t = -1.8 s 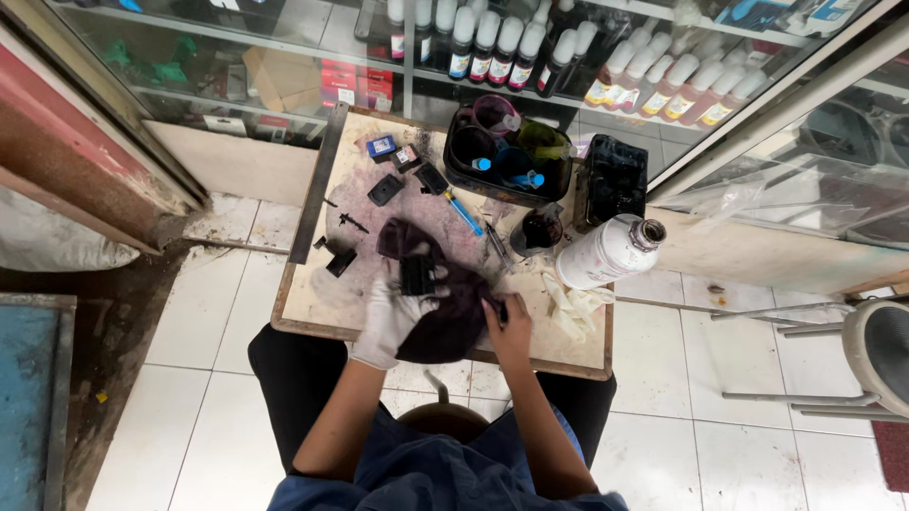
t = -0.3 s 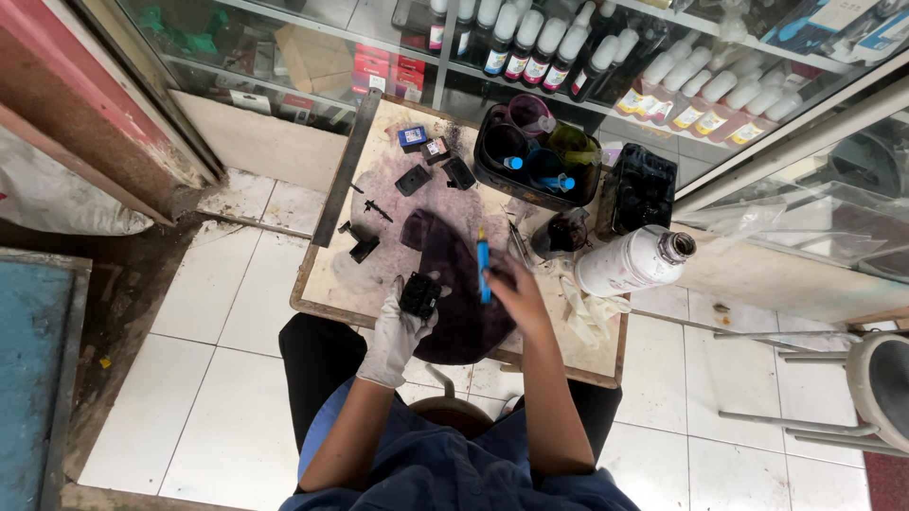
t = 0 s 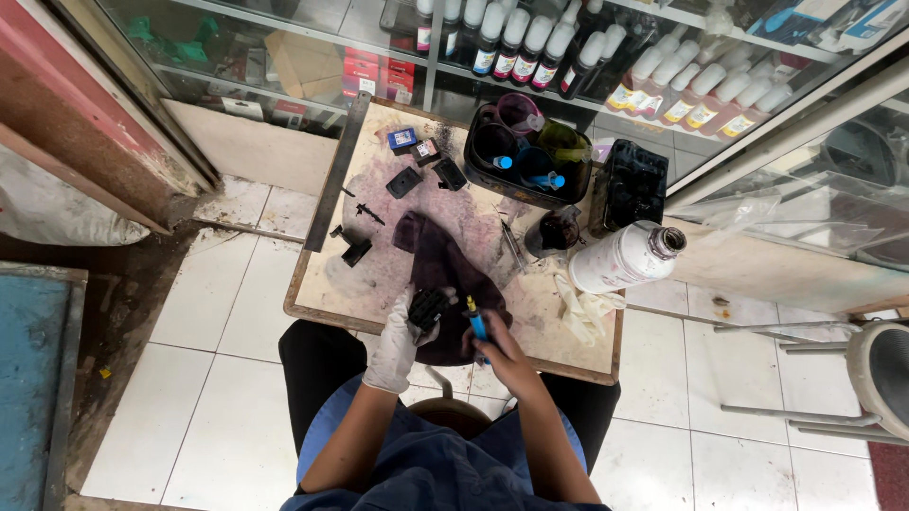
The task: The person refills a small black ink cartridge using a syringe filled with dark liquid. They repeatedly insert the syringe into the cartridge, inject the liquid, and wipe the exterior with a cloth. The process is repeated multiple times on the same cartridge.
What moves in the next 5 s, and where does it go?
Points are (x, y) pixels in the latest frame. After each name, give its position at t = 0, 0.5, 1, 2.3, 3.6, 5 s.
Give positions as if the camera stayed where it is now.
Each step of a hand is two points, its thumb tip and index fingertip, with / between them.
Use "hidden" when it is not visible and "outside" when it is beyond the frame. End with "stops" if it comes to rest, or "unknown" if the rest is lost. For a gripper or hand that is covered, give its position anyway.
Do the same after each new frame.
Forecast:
small black ink cartridge: (426, 308) (442, 325) (446, 327) (454, 333) (437, 298) (432, 301)
blue syringe with yellow tip: (477, 325) (478, 340) (483, 343) (485, 348) (480, 324) (479, 324)
left hand: (412, 289)/(441, 290) (433, 314)/(435, 301) (442, 317)/(441, 305) (460, 321)/(472, 315) (424, 286)/(441, 275) (416, 283)/(454, 283)
right hand: (473, 338)/(472, 309) (469, 341)/(469, 317) (473, 342)/(472, 320) (480, 342)/(472, 352) (498, 351)/(505, 321) (495, 351)/(501, 326)

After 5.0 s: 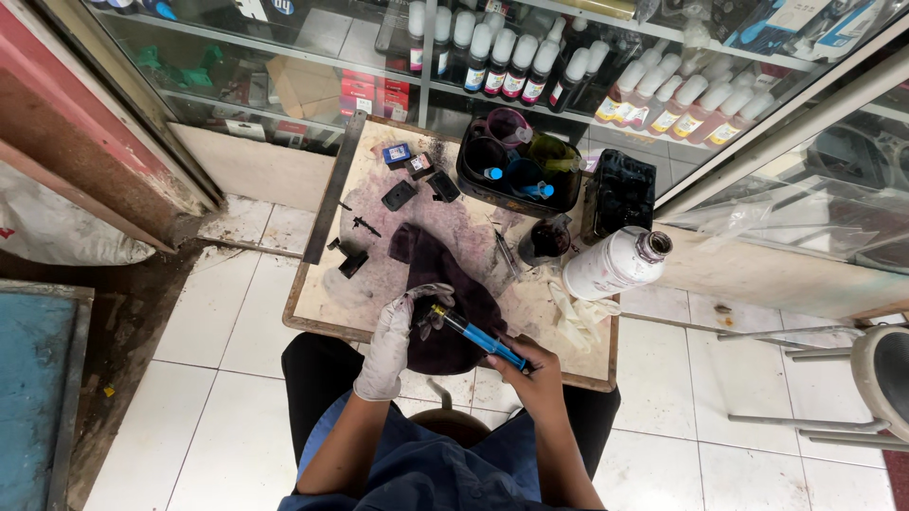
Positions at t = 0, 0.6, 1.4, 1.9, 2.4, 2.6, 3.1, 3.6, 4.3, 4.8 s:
small black ink cartridge: (425, 309) (425, 313) (426, 310) (387, 294) (382, 311) (384, 317) (385, 320) (390, 320) (421, 321) (429, 327)
blue syringe with yellow tip: (472, 332) (474, 337) (473, 340) (467, 368) (560, 278) (572, 264) (572, 259) (557, 253) (459, 341) (459, 344)
left hand: (408, 292)/(446, 292) (408, 298)/(445, 297) (416, 300)/(439, 294) (365, 287)/(379, 273) (358, 300)/(381, 293) (361, 306)/(388, 301) (360, 309)/(389, 308) (370, 307)/(406, 302) (408, 304)/(428, 292) (419, 324)/(420, 316)
right hand: (489, 359)/(495, 334) (488, 362)/(491, 337) (475, 362)/(487, 322) (483, 367)/(473, 393) (573, 302)/(570, 300) (586, 277)/(586, 279) (606, 253)/(605, 252) (570, 249)/(580, 264) (453, 343)/(449, 322) (455, 345)/(450, 327)

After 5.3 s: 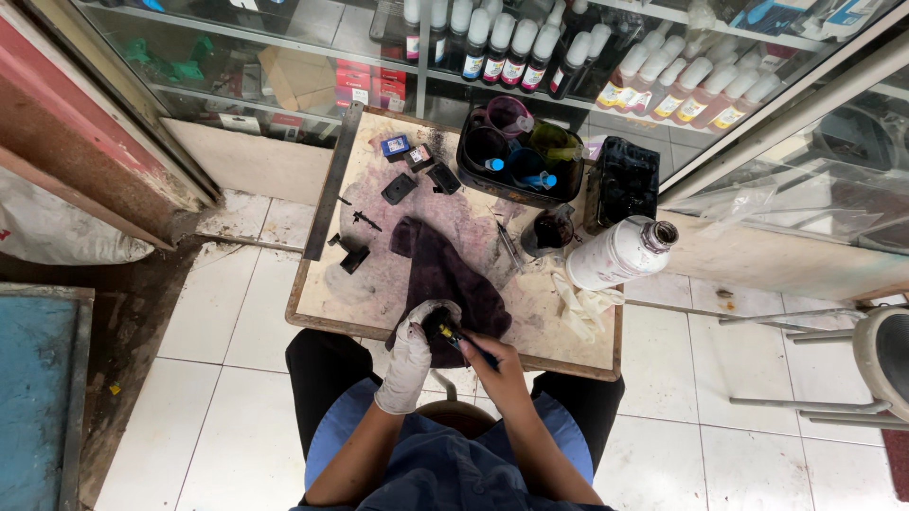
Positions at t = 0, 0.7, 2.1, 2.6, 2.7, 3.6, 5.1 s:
small black ink cartridge: (436, 325) (440, 326) (437, 286) stops
blue syringe with yellow tip: (469, 345) (464, 345) (472, 316) stops
left hand: (425, 324)/(424, 313) (438, 316)/(440, 300) (437, 297)/(431, 268) (430, 291)/(428, 267) (435, 287)/(434, 262) (424, 285)/(429, 272) (428, 283)/(425, 265)
right hand: (463, 343)/(458, 332) (467, 337)/(457, 344) (485, 332)/(493, 324) (482, 337)/(488, 336) (483, 339)/(486, 331) (493, 330)/(489, 314) (487, 336)/(489, 326)

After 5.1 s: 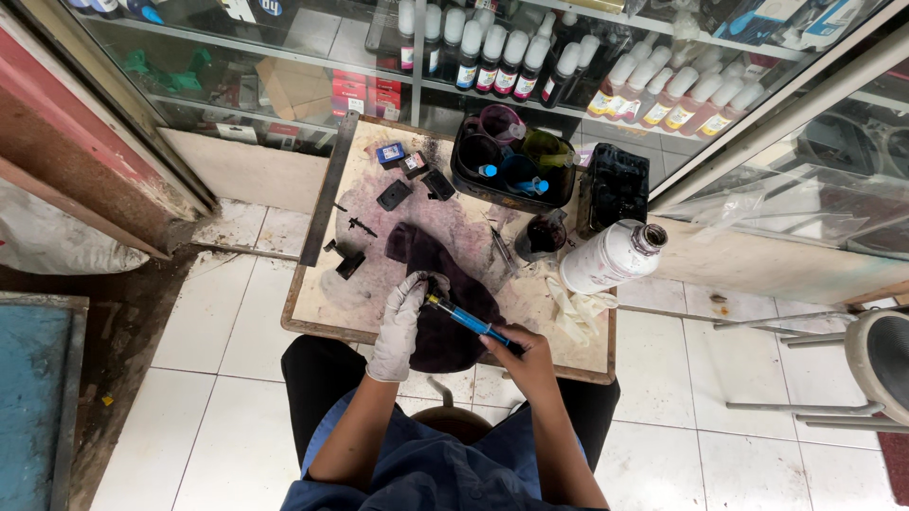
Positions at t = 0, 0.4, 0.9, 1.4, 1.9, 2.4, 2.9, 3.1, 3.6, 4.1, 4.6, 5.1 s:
small black ink cartridge: (428, 291) (428, 291) (428, 292) (429, 289) (436, 294) (444, 295) (419, 311) (420, 311) (414, 305) (424, 298) (431, 301) (443, 316)
blue syringe with yellow tip: (466, 318) (468, 318) (470, 319) (467, 319) (469, 341) (555, 289) (563, 241) (562, 243) (549, 263) (477, 336) (468, 332) (463, 345)
left hand: (423, 287)/(420, 269) (424, 285)/(423, 269) (425, 281)/(422, 268) (421, 284)/(417, 271) (438, 288)/(444, 278) (434, 291)/(435, 277) (410, 306)/(409, 292) (412, 306)/(410, 293) (395, 290)/(410, 281) (421, 287)/(434, 273) (414, 307)/(418, 291) (437, 311)/(440, 299)
right hand: (481, 338)/(483, 329) (483, 338)/(485, 328) (485, 338)/(486, 328) (477, 340)/(486, 315) (480, 342)/(476, 356) (571, 299)/(557, 285) (580, 241)/(576, 237) (572, 241)/(571, 241) (557, 283)/(559, 269) (484, 343)/(485, 328) (469, 342)/(474, 328) (456, 350)/(458, 333)

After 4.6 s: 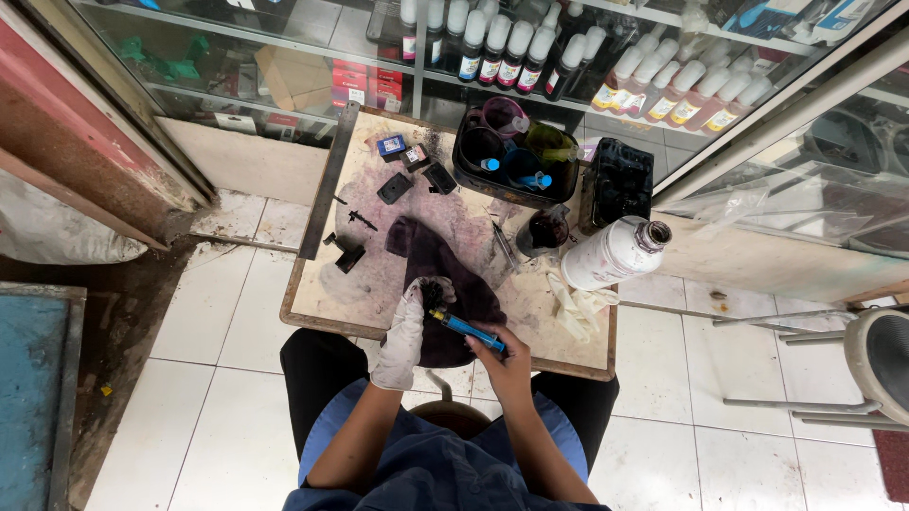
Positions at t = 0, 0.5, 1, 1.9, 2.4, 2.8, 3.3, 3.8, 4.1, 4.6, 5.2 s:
small black ink cartridge: (432, 297) (443, 312) (447, 316) (446, 317) (445, 318) (444, 318) (440, 311) (439, 314) stops
blue syringe with yellow tip: (469, 329) (463, 342) (468, 346) (472, 346) (472, 346) (472, 347) (464, 340) stops
left hand: (414, 303)/(418, 287) (438, 308)/(440, 296) (447, 296)/(445, 292) (417, 315)/(418, 305) (415, 308)/(417, 303) (423, 305)/(421, 298) (422, 309)/(422, 300) (423, 316)/(419, 305) (423, 317)/(418, 306) (429, 313)/(425, 302) (434, 330)/(421, 315)
right hand: (469, 339)/(475, 325) (456, 347)/(459, 330) (463, 343)/(458, 356) (463, 343)/(457, 346) (461, 343)/(455, 343) (461, 344)/(457, 343) (458, 336)/(452, 336) (455, 345)/(454, 329) (459, 344)/(454, 333) (446, 339)/(447, 328) (448, 341)/(445, 330)

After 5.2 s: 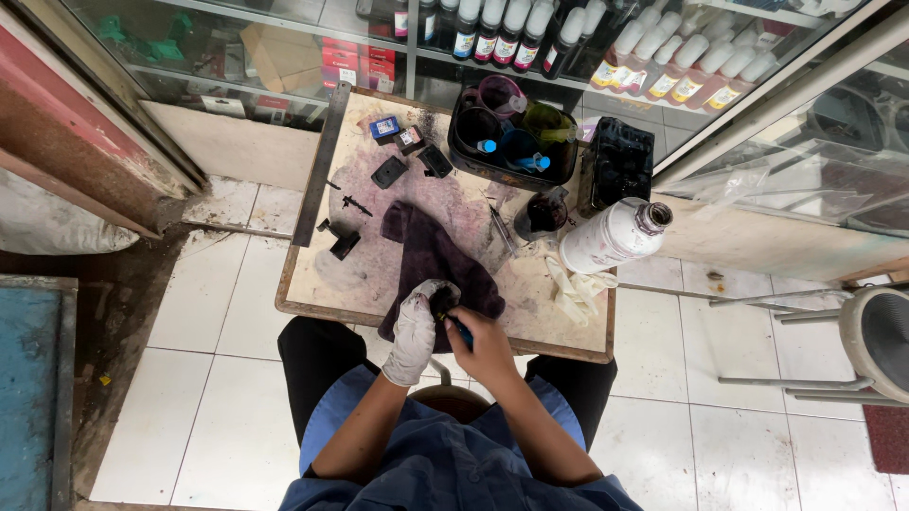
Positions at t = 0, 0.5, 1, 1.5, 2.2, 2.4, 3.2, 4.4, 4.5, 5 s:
small black ink cartridge: (442, 301) (440, 297) (439, 305) (409, 291) (412, 296) (411, 295) (412, 299) (409, 296) (412, 297) (417, 301)
blue syringe with yellow tip: (460, 329) (455, 327) (461, 342) (443, 318) (449, 322) (448, 323) (449, 324) (452, 324) (455, 324) (454, 351)
left hand: (433, 313)/(419, 298) (426, 307)/(411, 294) (428, 312)/(423, 299) (390, 288)/(384, 285) (392, 290)/(389, 289) (396, 275)/(402, 274) (395, 296)/(382, 289) (401, 299)/(384, 282) (395, 303)/(381, 290) (407, 283)/(410, 266)
right hand: (447, 324)/(444, 314) (446, 315)/(441, 308) (444, 316)/(439, 321) (468, 332)/(465, 308) (471, 337)/(473, 320) (469, 340)/(470, 323) (470, 337)/(467, 322) (469, 335)/(471, 309) (466, 337)/(471, 308) (464, 351)/(459, 361)

